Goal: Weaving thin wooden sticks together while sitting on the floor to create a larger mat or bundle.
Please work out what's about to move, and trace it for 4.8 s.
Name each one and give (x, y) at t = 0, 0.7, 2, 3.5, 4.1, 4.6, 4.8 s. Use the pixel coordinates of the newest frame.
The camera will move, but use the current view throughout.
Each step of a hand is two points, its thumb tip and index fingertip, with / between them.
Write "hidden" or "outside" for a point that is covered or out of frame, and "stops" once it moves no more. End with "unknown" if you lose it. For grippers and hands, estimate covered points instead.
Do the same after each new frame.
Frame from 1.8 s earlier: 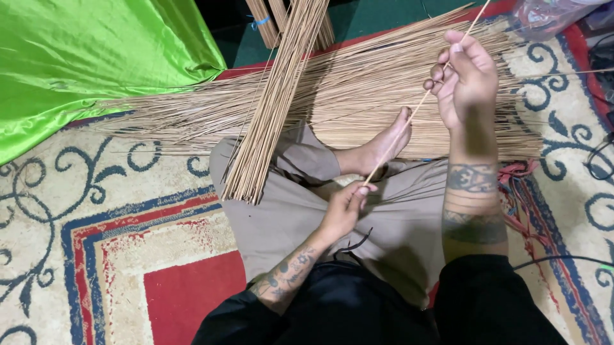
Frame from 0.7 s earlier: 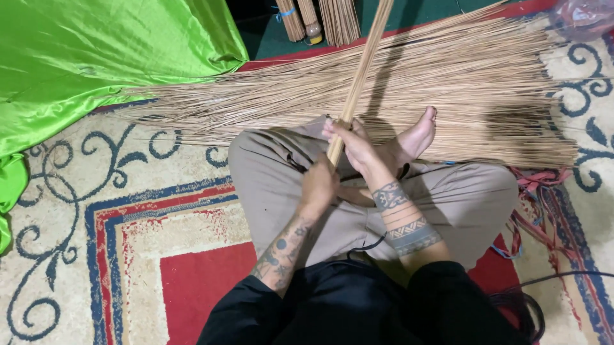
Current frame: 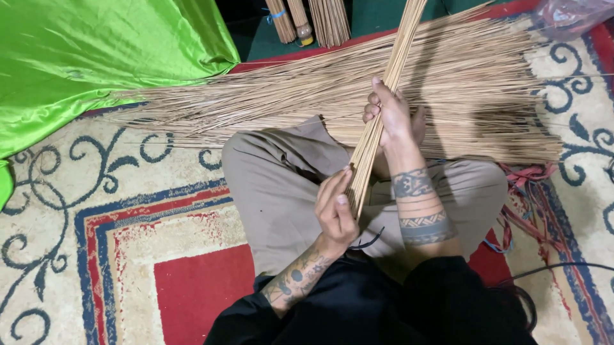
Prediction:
bundle of thin wooden sticks: (387, 96) (376, 95) (266, 69) (276, 106) stops
thin wooden stick: hidden hidden hidden hidden (445, 84) (507, 168) (507, 179)
left hand: (340, 196)/(353, 170) (360, 184)/(349, 184) (248, 150)/(242, 147) (341, 184)/(335, 168) (334, 178)/(329, 168) (341, 130)/(356, 150) (354, 132)/(361, 129)
right hand: (379, 79)/(383, 90) (353, 109)/(355, 113) (364, 138)/(360, 130) (373, 134)/(365, 133) (390, 108)/(382, 104) (524, 164)/(521, 160) (549, 190)/(553, 182)

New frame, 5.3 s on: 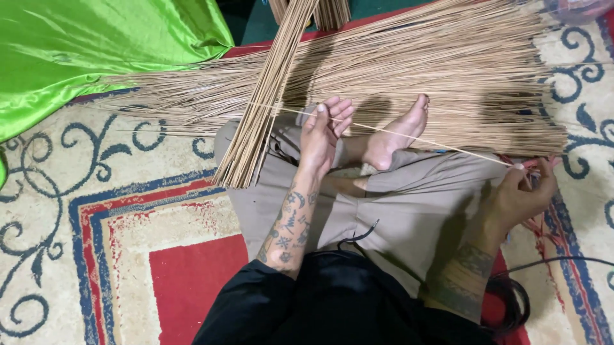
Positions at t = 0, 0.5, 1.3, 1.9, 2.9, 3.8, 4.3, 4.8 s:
thin wooden stick: (432, 143) (407, 132) (392, 135) (351, 140) (284, 55) (419, 27) hidden hidden
left hand: (321, 105)/(338, 98) (345, 134)/(341, 126) (303, 122)/(309, 118) (349, 136)/(358, 134) (310, 101)/(325, 96) (348, 164)/(354, 152) (247, 122)/(247, 119) (230, 85)/(209, 83)
right hand: (521, 169)/(538, 157) (400, 124)/(388, 125) (426, 127)/(410, 126) (417, 129)/(397, 136) (447, 119)/(438, 112) unknown

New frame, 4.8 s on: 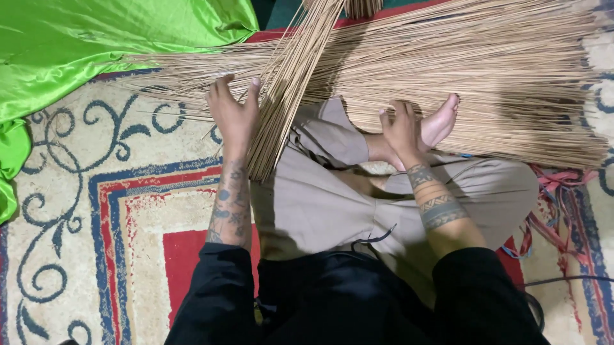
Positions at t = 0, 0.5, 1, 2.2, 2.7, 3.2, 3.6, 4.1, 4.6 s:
bundle of thin wooden sticks: (288, 84) (285, 84) (292, 83) (305, 81) (327, 82) (328, 99) (290, 95) (292, 100) (293, 104)
left hand: (258, 81)/(237, 78) (255, 48)/(263, 61) (285, 46)/(278, 55) (318, 64)/(314, 55) (339, 79)/(329, 57) (322, 141)/(316, 135) (289, 126)/(276, 115) (303, 130)/(271, 100) (348, 131)/(338, 101)
right hand: (381, 115)/(388, 104) (290, 108)/(304, 104) (293, 106)/(301, 105) (338, 44)/(333, 47) (356, 33)/(350, 47) (334, 46)/(337, 52) (389, 122)/(390, 109) (417, 95)/(412, 94) (481, 110)/(491, 106)

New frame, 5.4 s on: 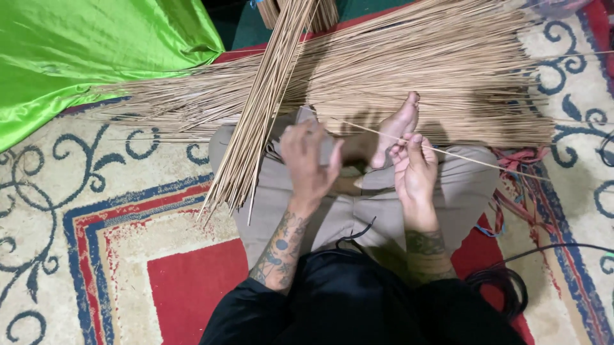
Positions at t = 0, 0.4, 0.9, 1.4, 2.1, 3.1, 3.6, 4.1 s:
thin wooden stick: (408, 142) (373, 155) (360, 145) (337, 141) (307, 159) (323, 54) (386, 36) (426, 39)
left hand: (340, 148)/(328, 133) (337, 146)/(341, 139) (268, 134)/(270, 123) (255, 143)/(256, 126) (345, 158)/(349, 149) (347, 96)/(351, 93) (382, 163)/(390, 158) (356, 199)/(364, 195)
right hand: (419, 135)/(408, 134) (369, 147)/(354, 145) (407, 139)/(395, 141) (466, 144)/(456, 136) (411, 148)/(409, 148) (397, 149)/(395, 140) (410, 90)/(402, 78) unknown

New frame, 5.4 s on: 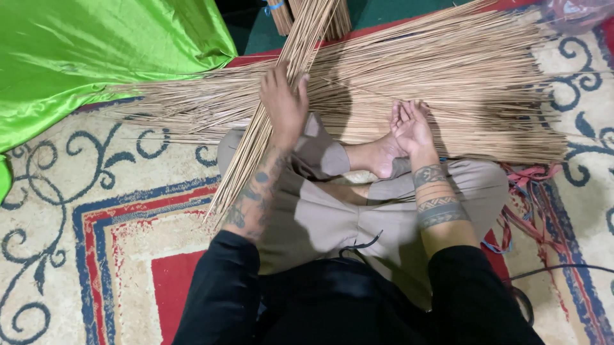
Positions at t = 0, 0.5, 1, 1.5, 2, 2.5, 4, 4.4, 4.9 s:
thin wooden stick: hidden (554, 158) (422, 144) (402, 146) (372, 150) (319, 155) (497, 79) (527, 91) hidden
left hand: (309, 78)/(290, 63) (358, 170)/(359, 164) (362, 136)/(369, 133) (326, 143)/(323, 120) (215, 130)/(220, 128) (367, 155)/(372, 153) (404, 177)/(412, 180) (385, 186)/(393, 187) (268, 127)/(268, 122)
right hand: (414, 101)/(406, 101) (553, 141)/(553, 135) (416, 139)/(409, 131) (417, 145)/(405, 138) (547, 159)/(534, 151) (400, 154)/(388, 149) (458, 111)/(443, 100) (575, 66)/(556, 51) (379, 144)/(381, 138)

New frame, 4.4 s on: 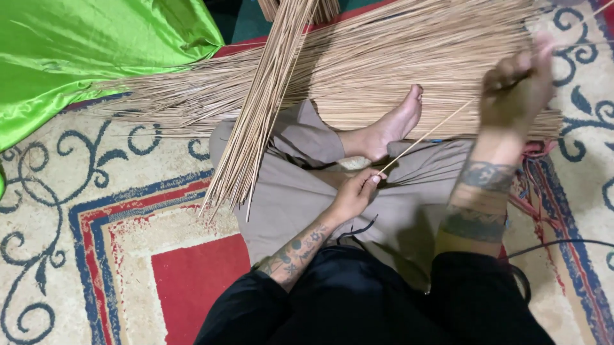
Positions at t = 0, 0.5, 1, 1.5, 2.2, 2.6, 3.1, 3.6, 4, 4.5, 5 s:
thin wooden stick: hidden hidden hidden hidden hidden (427, 147) (459, 156) (371, 153) (355, 144) (339, 147) (323, 155)
left hand: (376, 179)/(384, 180) (257, 125)/(257, 121) (292, 120)/(292, 118) (318, 108)/(323, 98) (332, 105)/(335, 99) (377, 153)/(375, 143) (362, 151)/(361, 136) (345, 153)/(351, 148) (293, 135)/(300, 136) (331, 142)/(339, 141) (344, 152)/(346, 140)
right hand: (553, 52)/(535, 37) (369, 138)/(371, 132) (358, 148)/(360, 141) (370, 138)/(368, 137) (374, 134)/(368, 135) (445, 137)/(418, 142) (484, 152)/(455, 154) (402, 147)/(390, 153) (452, 147)/(438, 144) (401, 147)/(393, 143) (377, 156)/(371, 151)

